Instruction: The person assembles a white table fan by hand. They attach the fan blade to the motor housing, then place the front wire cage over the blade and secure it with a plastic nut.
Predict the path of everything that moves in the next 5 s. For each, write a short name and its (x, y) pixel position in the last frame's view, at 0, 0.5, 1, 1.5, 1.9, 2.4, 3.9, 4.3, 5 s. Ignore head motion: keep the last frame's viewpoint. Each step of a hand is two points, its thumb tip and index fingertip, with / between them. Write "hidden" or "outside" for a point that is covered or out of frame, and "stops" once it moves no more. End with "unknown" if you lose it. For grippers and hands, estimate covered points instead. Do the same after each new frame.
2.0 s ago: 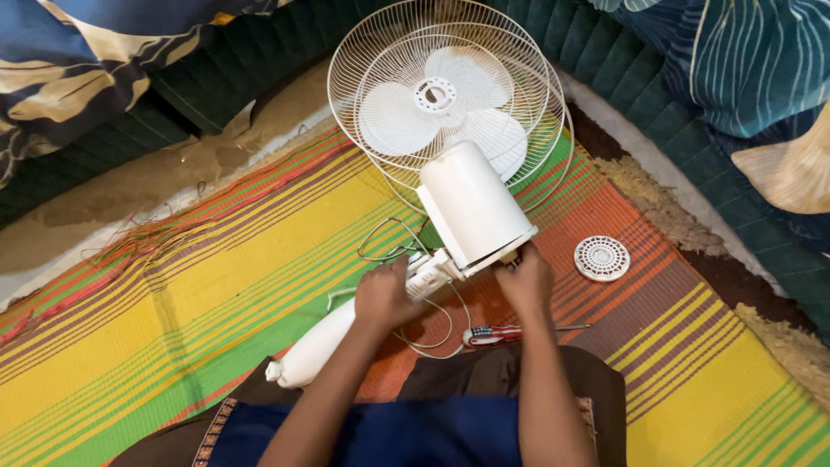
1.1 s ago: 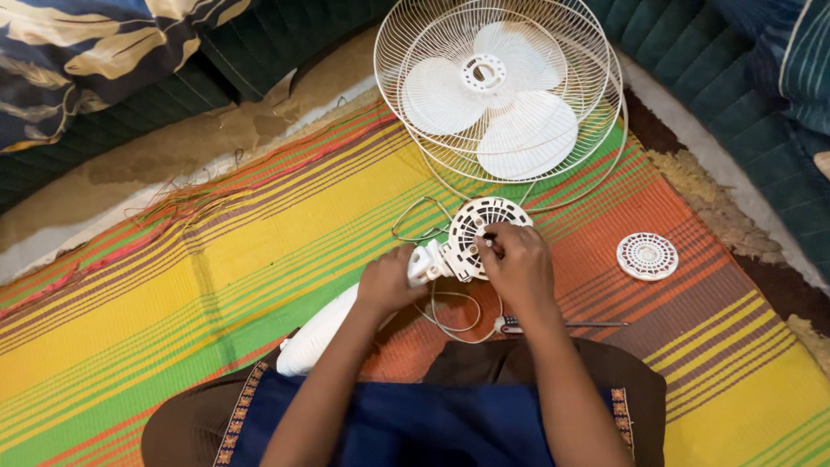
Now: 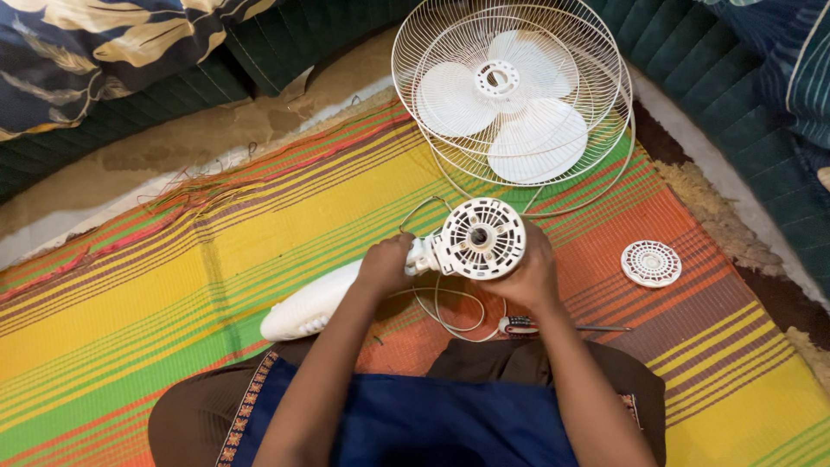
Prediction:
white fan body with motor housing: (419, 256) (415, 260) (418, 262) (422, 260) (415, 266) (413, 265) (378, 264) (363, 265) (362, 257)
left hand: (415, 276)/(411, 242) (400, 268)/(399, 242) (403, 276)/(409, 252) (415, 274)/(414, 249) (409, 280)/(406, 254) (408, 281)/(412, 244) (383, 274)/(385, 243) (346, 270)/(355, 234) (343, 251)/(353, 224)
right hand: (473, 278)/(507, 221) (470, 288)/(512, 218) (475, 289)/(519, 222) (476, 289)/(524, 227) (477, 297)/(518, 222) (486, 296)/(510, 226) (486, 279)/(495, 229) (504, 149)/(506, 167) (528, 174)/(519, 170)

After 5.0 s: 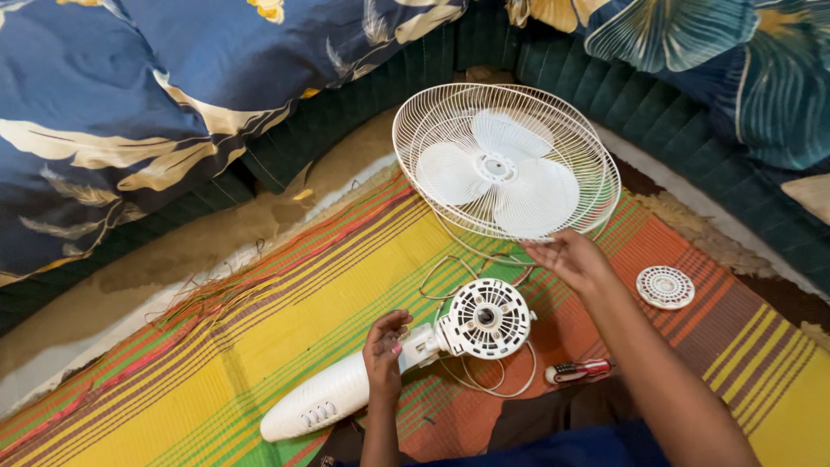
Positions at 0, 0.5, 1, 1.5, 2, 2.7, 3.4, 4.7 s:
white fan body with motor housing: (418, 346) (418, 348) (418, 351) (415, 343) (407, 364) stops
white wire fan cage with perforated hub: (495, 166) (519, 225) (485, 307) (488, 313) (484, 320) (495, 327) (500, 332) (497, 340)
round perforated white plastic nut: (665, 287) (665, 287) (665, 287) (665, 287) (665, 287) (665, 287) (669, 289) (635, 389)
left hand: (399, 345)/(399, 314) (444, 348)/(431, 333) (460, 425)/(448, 394) (416, 360)/(400, 332) (344, 367)/(331, 345) (517, 404)/(490, 317) (522, 408)/(491, 316) (513, 420)/(480, 320)
right hand: (552, 235)/(540, 232) (627, 387)/(613, 364) outside/(593, 445) outside/(566, 446) outside/(551, 449) (665, 395)/(659, 351) (653, 305)/(685, 273) (605, 417)/(670, 354)

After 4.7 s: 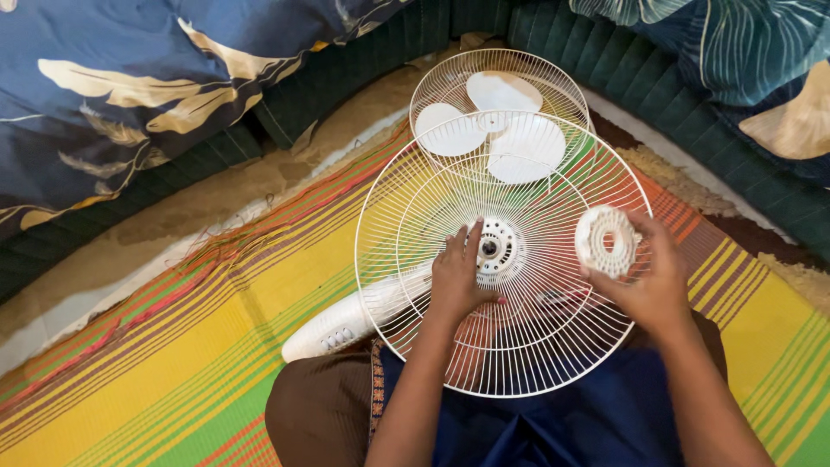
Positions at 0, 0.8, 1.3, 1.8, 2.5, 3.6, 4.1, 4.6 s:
round perforated white plastic nut: (607, 243) (612, 276) (616, 263) (574, 259) (489, 247) stops
left hand: (507, 306)/(479, 220) (488, 248)/(481, 228) (497, 303)/(473, 231) (498, 302)/(471, 232) (497, 300)/(465, 228) (498, 303)/(467, 232) stops
right hand: (583, 272)/(634, 211) (590, 308)/(631, 242) (593, 295)/(636, 232) (555, 295)/(591, 218) (491, 286)/(488, 217) (493, 293)/(486, 224) (492, 292)/(486, 226) (518, 270)/(525, 212)

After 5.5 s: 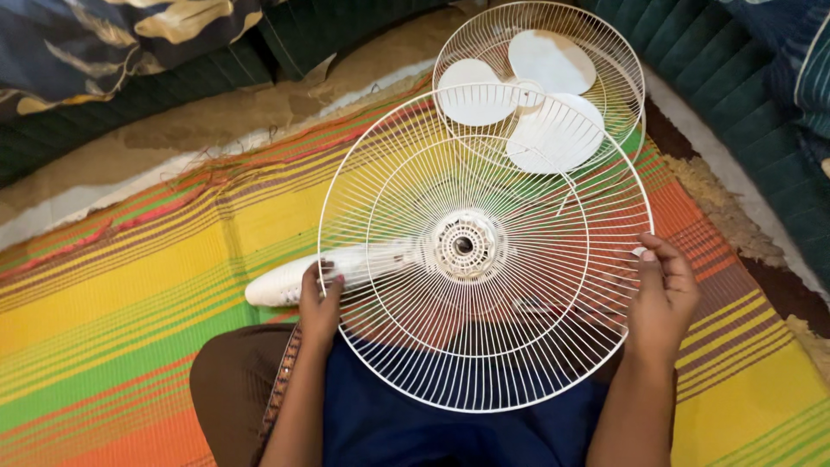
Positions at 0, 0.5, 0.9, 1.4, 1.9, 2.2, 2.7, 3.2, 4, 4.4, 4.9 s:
white fan body with motor housing: (390, 256) (400, 259) (398, 266) (407, 248) (409, 234) (419, 246) (417, 255) (418, 253) (409, 259) stops
white wire fan cage with perforated hub: (466, 245) (470, 251) (465, 250) (478, 219) (449, 147) (482, 199) (483, 228) (481, 229) (487, 235) (497, 234) (502, 231)
round perforated white plastic nut: (463, 245) (463, 245) (463, 245) (463, 245) (463, 245) (463, 245) (463, 245) (463, 245) (463, 245) (493, 230) (496, 230)
left hand: (339, 279)/(325, 263) (317, 262)/(326, 254) (313, 321)/(314, 258) (314, 292)/(327, 245) (337, 307)/(339, 248) (335, 302)/(339, 242) (334, 306)/(338, 246) (337, 307)/(339, 247) (375, 242)/(371, 205) (504, 273)/(496, 209) (507, 272)/(496, 203)
right hand: (647, 249)/(642, 234) (660, 265)/(661, 233) (647, 263)/(652, 242) (660, 233)/(676, 214) (593, 225)/(607, 206) (659, 263)/(671, 242) (677, 291)/(678, 271) (648, 290)/(660, 261) (650, 296)/(675, 261) (654, 289)/(686, 255) (649, 289)/(687, 257)

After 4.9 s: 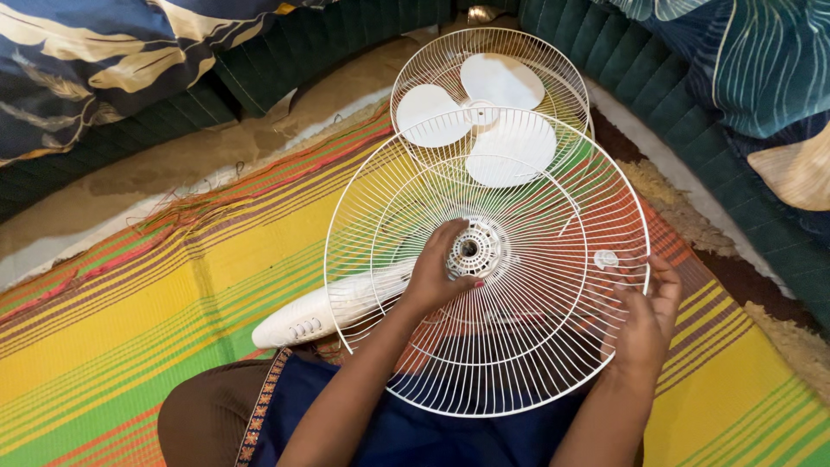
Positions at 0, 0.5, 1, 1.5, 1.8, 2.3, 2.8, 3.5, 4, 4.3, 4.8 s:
white wire fan cage with perforated hub: (473, 249) (475, 248) (471, 254) (448, 264) stops
round perforated white plastic nut: (469, 248) (470, 248) (469, 251) (458, 256) stops
left hand: (486, 287)/(467, 221) (505, 263)/(457, 220) (494, 282)/(462, 221) (477, 292)/(437, 227) (461, 292)/(440, 229) (450, 290)/(444, 224) (449, 305)/(441, 223) (442, 286)/(445, 233) (437, 277)/(443, 233) (449, 294)/(443, 229) (444, 292)/(453, 232)
right hand: (620, 290)/(649, 255) (630, 281)/(652, 258) (588, 263)/(611, 233) (471, 286)/(462, 229) (461, 297)/(471, 230) (462, 297)/(471, 226) (458, 301)/(475, 237) (459, 300)/(479, 240) (460, 303)/(467, 237) (453, 300)/(481, 244) (457, 303)/(488, 254)

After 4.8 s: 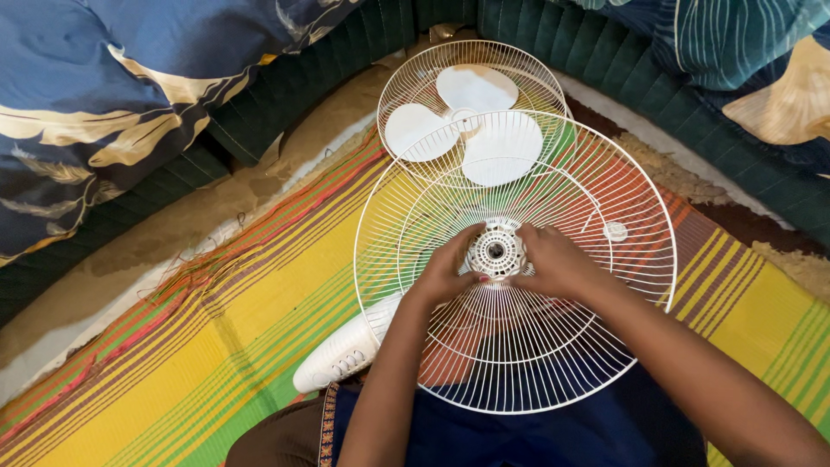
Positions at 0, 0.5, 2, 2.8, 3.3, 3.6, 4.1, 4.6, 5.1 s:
white fan body with motor housing: (418, 298) (418, 298) (418, 298) (418, 298) (418, 298) (418, 298) (434, 286) stops
white wire fan cage with perforated hub: (498, 252) (498, 252) (514, 240) (515, 241) (511, 240) (502, 239) (512, 174) (632, 156) (563, 175)
left hand: (491, 282)/(486, 223) (488, 274)/(476, 217) (528, 274)/(492, 214) (509, 279)/(470, 230) (399, 298)/(367, 278) (387, 305)/(363, 278) (456, 299)/(449, 273) (482, 287)/(455, 245) (482, 288)/(451, 247)
right hand: (508, 289)/(523, 237) (512, 281)/(499, 219) (613, 234)/(607, 229) (611, 241)/(596, 232) (685, 233)/(661, 213) (708, 259)/(675, 233) (727, 240)/(693, 202) (790, 292)/(769, 236) (771, 287)/(712, 212)

